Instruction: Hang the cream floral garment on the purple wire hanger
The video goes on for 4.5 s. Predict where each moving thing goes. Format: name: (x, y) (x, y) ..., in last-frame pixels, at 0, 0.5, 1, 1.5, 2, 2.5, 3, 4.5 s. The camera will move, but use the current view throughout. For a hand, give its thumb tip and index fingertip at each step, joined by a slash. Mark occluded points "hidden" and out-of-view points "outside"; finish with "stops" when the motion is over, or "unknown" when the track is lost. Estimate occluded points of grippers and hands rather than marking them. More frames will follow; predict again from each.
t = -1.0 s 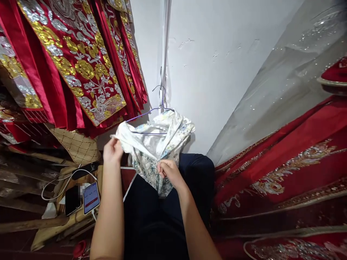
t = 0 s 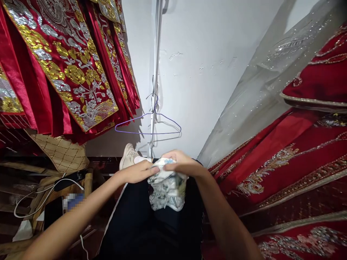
cream floral garment: (168, 186) (144, 168) (149, 162) (158, 157) (161, 155) (163, 151) (161, 165) (159, 158)
purple wire hanger: (150, 123) (150, 123) (160, 126) (158, 122) (159, 118) (161, 112) (143, 123) (154, 124)
left hand: (157, 166)/(153, 173) (123, 169)/(117, 170) (127, 132)/(131, 131) (129, 124)/(130, 122) (130, 126)/(136, 122) (138, 113)/(143, 107) (149, 130)/(151, 130) (156, 169)/(156, 176)
right hand: (165, 166)/(164, 166) (159, 138)/(159, 141) (168, 145)/(167, 149) (190, 132)/(187, 131) (192, 123)/(185, 129) (199, 119)/(196, 119) (182, 170)/(175, 151) (191, 138)/(194, 134)

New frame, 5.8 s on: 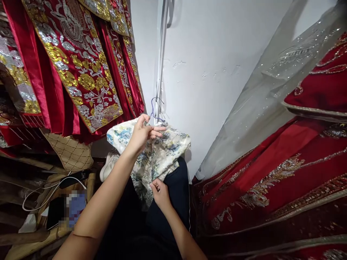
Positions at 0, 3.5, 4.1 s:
cream floral garment: (153, 159) (169, 167) (149, 174)
left hand: (157, 127)/(149, 122) (142, 176)/(133, 175) (118, 169)/(118, 167)
right hand: (152, 185)/(153, 189) (203, 139)/(207, 139) (168, 142)/(167, 145)

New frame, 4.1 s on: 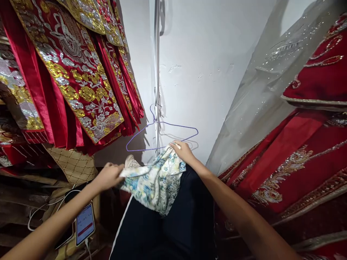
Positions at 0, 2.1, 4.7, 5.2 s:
cream floral garment: (156, 181) (162, 165) (155, 163) (154, 164)
purple wire hanger: (160, 135) (158, 128) (156, 133) (156, 133)
left hand: (125, 178)/(125, 176) (136, 135)/(136, 136) (155, 177)/(156, 181) (156, 179)/(158, 181)
right hand: (172, 145)/(171, 148) (189, 139)/(186, 149) (157, 180)/(160, 193) (160, 183)/(160, 187)

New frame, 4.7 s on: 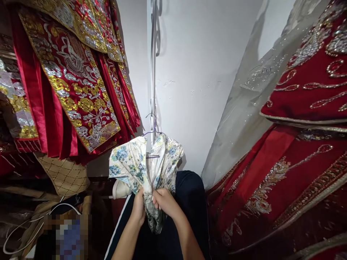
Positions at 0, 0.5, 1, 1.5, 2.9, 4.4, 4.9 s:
cream floral garment: (149, 173) (148, 174) (148, 177) (150, 173) (153, 177) (160, 206) (163, 211)
left hand: (148, 188)/(149, 192) (149, 190)/(152, 192) (119, 191)/(111, 188) (158, 198)/(159, 201) unknown
right hand: (151, 191)/(153, 206) (154, 194)/(154, 199) (150, 194)/(151, 203) (155, 190)/(155, 200) (144, 186)/(145, 195) (173, 176)/(156, 176) (178, 197)/(176, 198)

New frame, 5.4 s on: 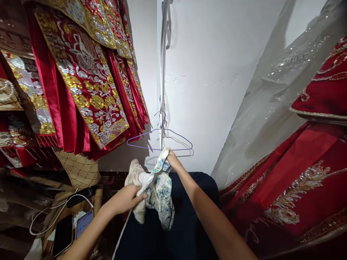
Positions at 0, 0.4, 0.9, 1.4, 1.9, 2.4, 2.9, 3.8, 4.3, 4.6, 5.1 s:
cream floral garment: (159, 188) (159, 183) (166, 179) (169, 175) (166, 173) (167, 173) (170, 170) (153, 198) (163, 170) (165, 173) (157, 169)
purple wire hanger: (161, 139) (161, 139) (169, 140) (166, 137) (164, 137) (166, 139) (170, 133) (145, 171) (158, 139) (159, 143) (159, 143)
left hand: (143, 193)/(136, 200) (127, 163)/(131, 161) (140, 146)/(144, 144) (137, 139)/(138, 139) (140, 135)/(139, 136) (139, 141)/(138, 142) (151, 134)/(154, 131) (136, 154)/(137, 151) (158, 171)/(159, 159) (163, 184)/(165, 190) (164, 172)/(157, 155)

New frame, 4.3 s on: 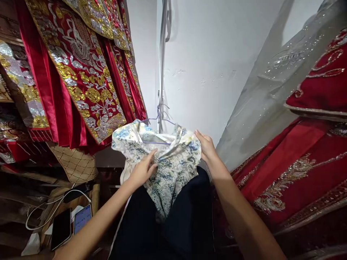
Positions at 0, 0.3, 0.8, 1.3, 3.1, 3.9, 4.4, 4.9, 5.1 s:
cream floral garment: (162, 163) (163, 166) (156, 162) (162, 164) (158, 167) (145, 185) (175, 192) (173, 210) (174, 186)
left hand: (157, 165)/(158, 153) (162, 177)/(163, 182) (163, 165)/(156, 149) (162, 134)/(158, 123) (131, 136)/(133, 133) (112, 176)/(119, 166) (177, 213)/(184, 209) (162, 199)/(147, 205) (147, 192)/(139, 190)
right hand: (194, 130)/(192, 135) (200, 150)/(202, 149) (160, 181)/(162, 186) (163, 176)/(166, 177) unknown

